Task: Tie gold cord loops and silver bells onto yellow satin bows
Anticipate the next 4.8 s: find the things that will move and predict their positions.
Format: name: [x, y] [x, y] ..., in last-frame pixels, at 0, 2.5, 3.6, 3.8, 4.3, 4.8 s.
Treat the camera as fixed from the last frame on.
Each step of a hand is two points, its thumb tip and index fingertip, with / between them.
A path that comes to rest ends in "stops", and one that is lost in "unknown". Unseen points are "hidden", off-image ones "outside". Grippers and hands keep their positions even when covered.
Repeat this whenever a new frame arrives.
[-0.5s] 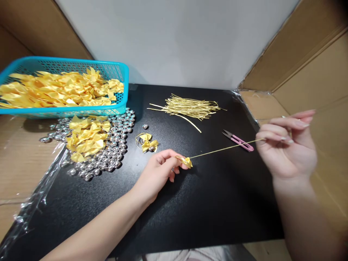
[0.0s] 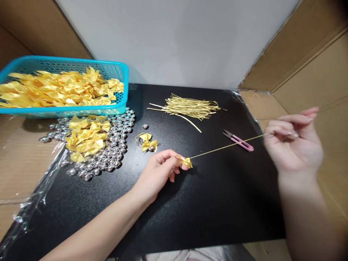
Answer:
long gold thread: [231, 145] [229, 161] hidden hidden hidden hidden
left hand: [182, 163]/[183, 163] [183, 158]/[191, 164] [188, 163]/[183, 163] [190, 162]/[184, 163] [188, 165]/[187, 164] [190, 166]/[185, 163]
right hand: [305, 115]/[317, 112] [274, 136]/[286, 122] [198, 169]/[204, 179] stops

